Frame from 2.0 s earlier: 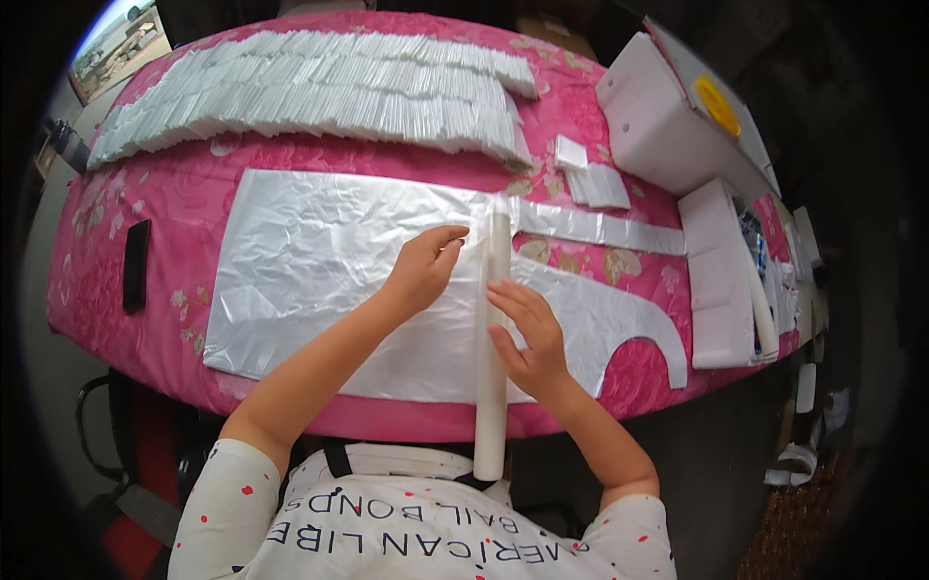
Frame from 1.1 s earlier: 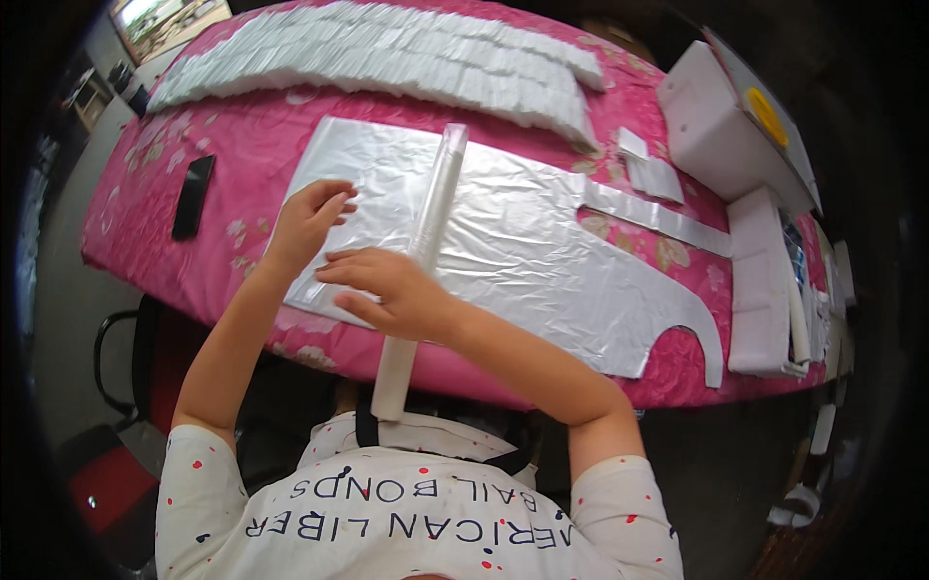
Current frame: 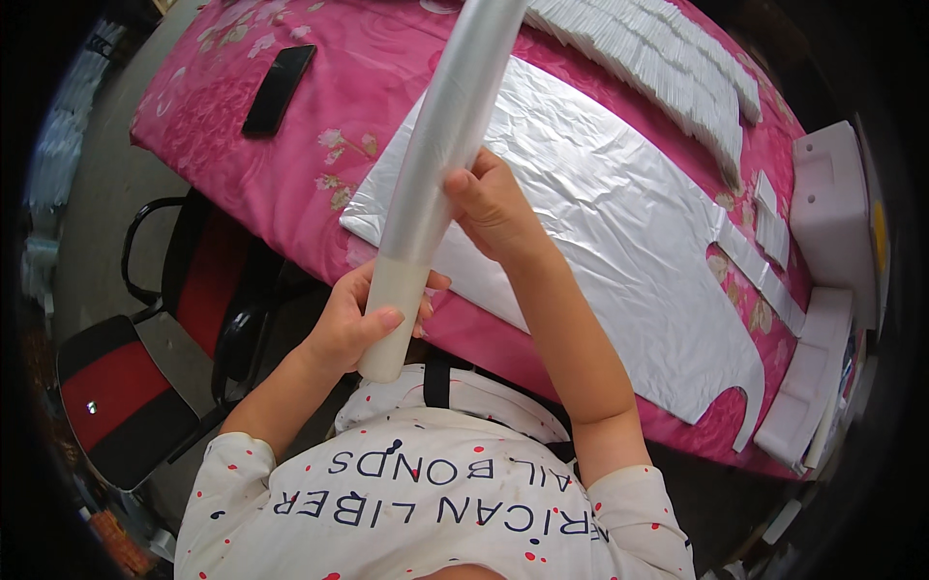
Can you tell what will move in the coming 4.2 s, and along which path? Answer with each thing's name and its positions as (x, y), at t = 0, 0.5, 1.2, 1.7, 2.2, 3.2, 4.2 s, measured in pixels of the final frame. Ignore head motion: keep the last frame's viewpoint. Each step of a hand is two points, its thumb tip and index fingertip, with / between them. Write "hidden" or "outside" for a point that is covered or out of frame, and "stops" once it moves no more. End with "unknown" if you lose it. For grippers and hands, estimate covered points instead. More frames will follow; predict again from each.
white plastic pipe: (443, 152) (538, 186) (508, 235) (456, 311) (450, 322) (574, 278) (694, 259)
white plastic apron: (454, 116) (571, 151) (548, 206) (512, 281) (532, 287) (616, 256) (605, 263)
left hand: (401, 311)/(428, 265) (427, 310)/(500, 310) (457, 287)/(464, 316) (417, 373)/(422, 360) (417, 371)/(420, 356) (533, 385)/(575, 337) (518, 387)/(578, 345)
right hand: (450, 172)/(421, 153) (535, 265)/(512, 203) (508, 321)/(511, 296) (624, 218)/(613, 215) (642, 226)/(636, 227) (680, 200)/(675, 203) (696, 327)/(716, 298)

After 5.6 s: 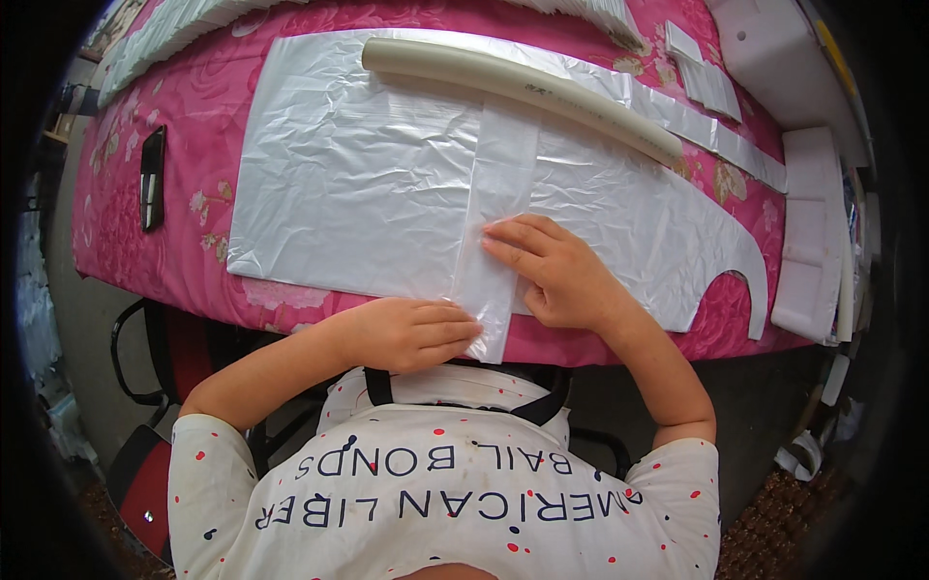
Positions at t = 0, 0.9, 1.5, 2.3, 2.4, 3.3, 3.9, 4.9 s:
white plastic apron: (496, 217) (510, 157) (509, 156) (497, 215) (496, 197) (497, 199) hidden (731, 100)
left hand: (447, 351)/(470, 337) (470, 204)/(453, 149) (488, 233)/(503, 176) (466, 253)/(488, 207) (472, 221)/(468, 166) (528, 250)/(502, 150) (349, 326)/(368, 334) (412, 322)/(417, 287)
right hand: (533, 277)/(491, 244) (523, 192)/(525, 212) (532, 204)/(539, 158) (528, 236)/(519, 224) (526, 215)/(522, 216) (527, 201)/(544, 197) (395, 236)/(406, 179) (743, 99)/(745, 95)

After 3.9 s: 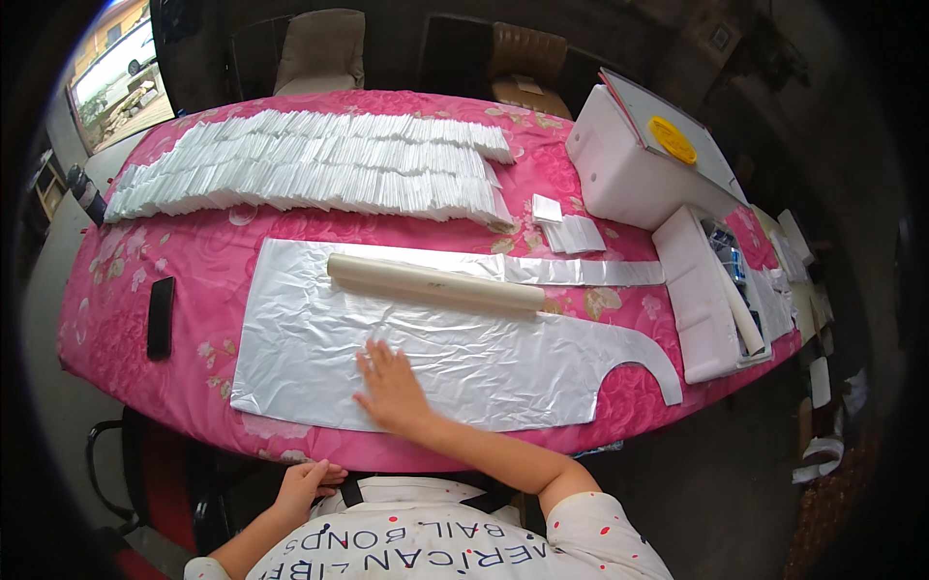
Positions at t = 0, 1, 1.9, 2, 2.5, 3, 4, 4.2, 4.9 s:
white plastic pipe: (434, 284) (434, 284) (451, 359) (467, 365) (483, 367) (485, 365) (492, 376) stops
white plastic apron: (433, 341) (433, 341) (433, 341) (433, 341) (493, 350) (469, 351) (454, 341) stops
left hand: (324, 461)/(340, 470) (374, 447)/(375, 422) (469, 416)/(465, 355) (486, 425)/(485, 365) (507, 424)/(509, 375) (483, 397)/(488, 387) (471, 383)/(474, 344) stops
right hand: (356, 393)/(361, 352) (610, 228)/(613, 223) (516, 402)/(514, 369) (573, 377)/(578, 347) (665, 372)/(670, 366) (470, 438)/(467, 419) (486, 444)/(502, 449) (485, 357)/(502, 383) (654, 234)/(646, 216)

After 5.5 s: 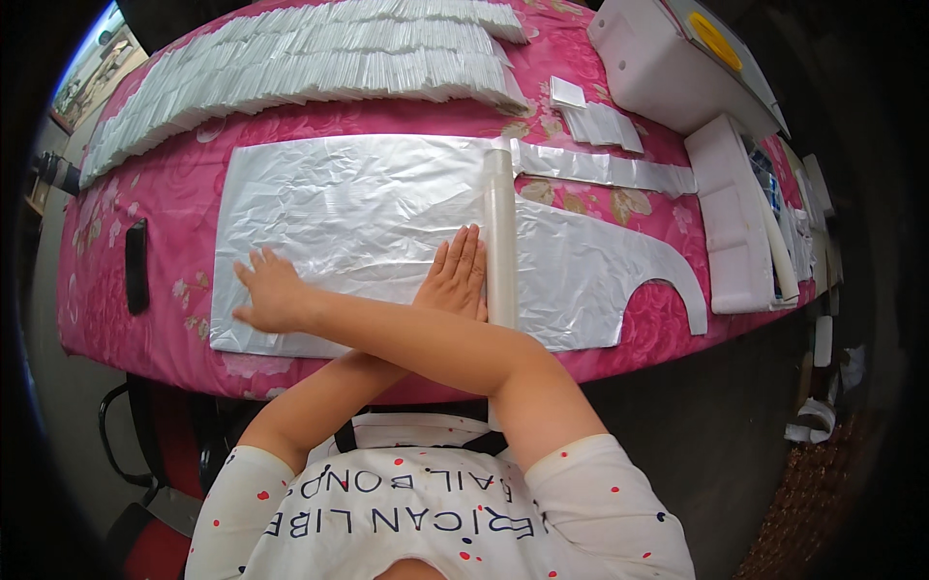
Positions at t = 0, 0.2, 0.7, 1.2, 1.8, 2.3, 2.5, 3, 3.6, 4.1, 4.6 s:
white plastic pipe: (501, 283) (501, 283) (496, 288) (339, 289) (247, 277) (269, 264) (306, 254) (355, 281) (356, 348) (352, 383) (407, 331)
white plastic apron: (421, 239) (416, 227) (428, 254) (339, 272) (245, 253) (262, 233) (303, 222) (364, 242) (371, 309) (459, 243) (438, 253)
left hand: (481, 293)/(480, 242) (457, 264)/(454, 215) (464, 152)/(464, 163) (235, 256)/(242, 234) (270, 387)/(223, 348) (227, 394)/(324, 358) (304, 397)/(332, 340) (315, 344)/(349, 349) (326, 414)/(340, 414) (313, 446)/(323, 433) (360, 359)/(366, 310)
right hand: (241, 308)/(241, 264) (324, 323)/(310, 264) (509, 297)/(502, 244) (291, 300)/(284, 281) (212, 255)/(212, 210) (253, 237)/(238, 234) (277, 233)/(281, 222) (323, 295)/(334, 278) (432, 208)/(431, 215) (552, 161)/(554, 161) (501, 159)/(499, 159)

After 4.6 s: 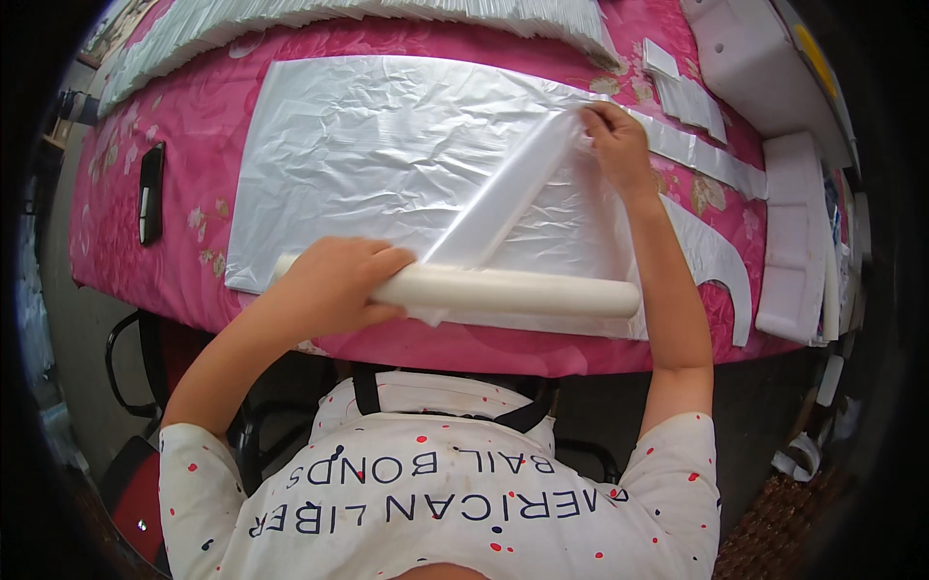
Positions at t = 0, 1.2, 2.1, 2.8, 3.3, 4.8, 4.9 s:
white plastic pipe: (457, 290) (591, 193) (514, 119) (514, 127) stops
white plastic apron: (501, 203) (473, 224) (476, 233) (469, 250) (470, 250) (480, 207) (482, 206)
left hand: (399, 316)/(412, 260) (473, 388)/(499, 324) (441, 364)/(483, 343) (422, 372)/(454, 354) (423, 318)/(465, 275) (477, 293)/(477, 221) (469, 282)/(475, 216)
right hand: (585, 113)/(580, 112) (600, 225)/(607, 184) (527, 133)/(516, 96) (486, 303)/(461, 283) (489, 297)/(475, 278) (497, 254)/(500, 217) (497, 249)/(487, 210)

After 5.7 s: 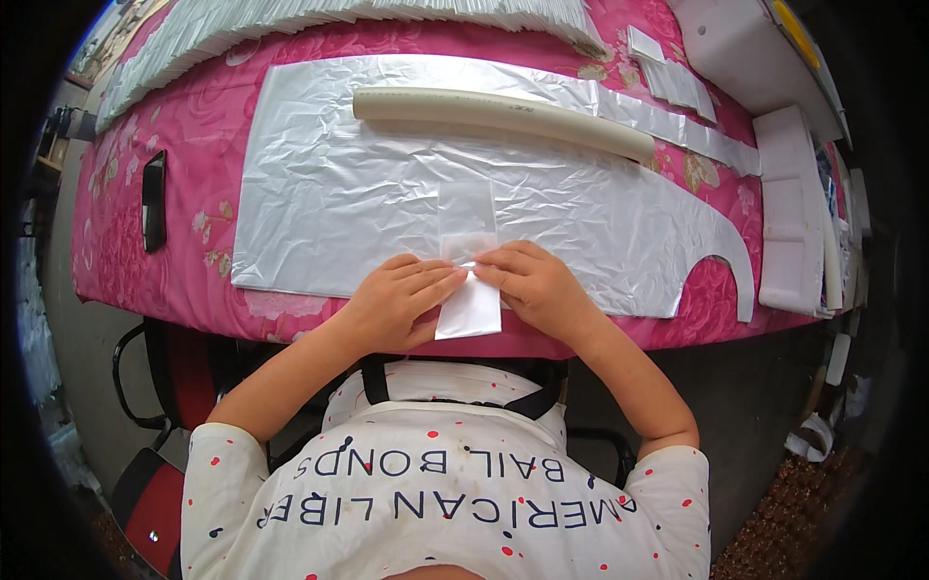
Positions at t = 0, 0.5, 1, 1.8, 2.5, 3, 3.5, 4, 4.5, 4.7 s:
white plastic pipe: (508, 115) (508, 115) (508, 115) (508, 115) (508, 115) (508, 115) (508, 115) (508, 115) (504, 151) (510, 219)
white plastic apron: (467, 261) (466, 221) (468, 230) (373, 342) (739, 84) (700, 87) (708, 100) hidden hidden hidden
folded white plastic square: (646, 45) (646, 45) (646, 45) (646, 45) (646, 45) (646, 45) (658, 24) (712, 99) (728, 105) (728, 105)
left hand: (437, 314)/(465, 274) (445, 236)/(409, 183) (505, 268)/(473, 181) (372, 367)/(389, 322) (426, 311)/(428, 249) (437, 318)/(445, 256) (418, 319)/(419, 261) (425, 316)/(432, 259) (468, 289)/(481, 221) (502, 291)/(501, 213)
right hand: (498, 284)/(482, 270) (488, 231)/(496, 246) (486, 231)/(495, 246) (463, 363)/(454, 320) (734, 100)/(739, 100) (687, 96)/(691, 76) (672, 42)/(670, 36) (708, 114)/(706, 95) (576, 221)/(579, 179) (539, 308)/(549, 265)

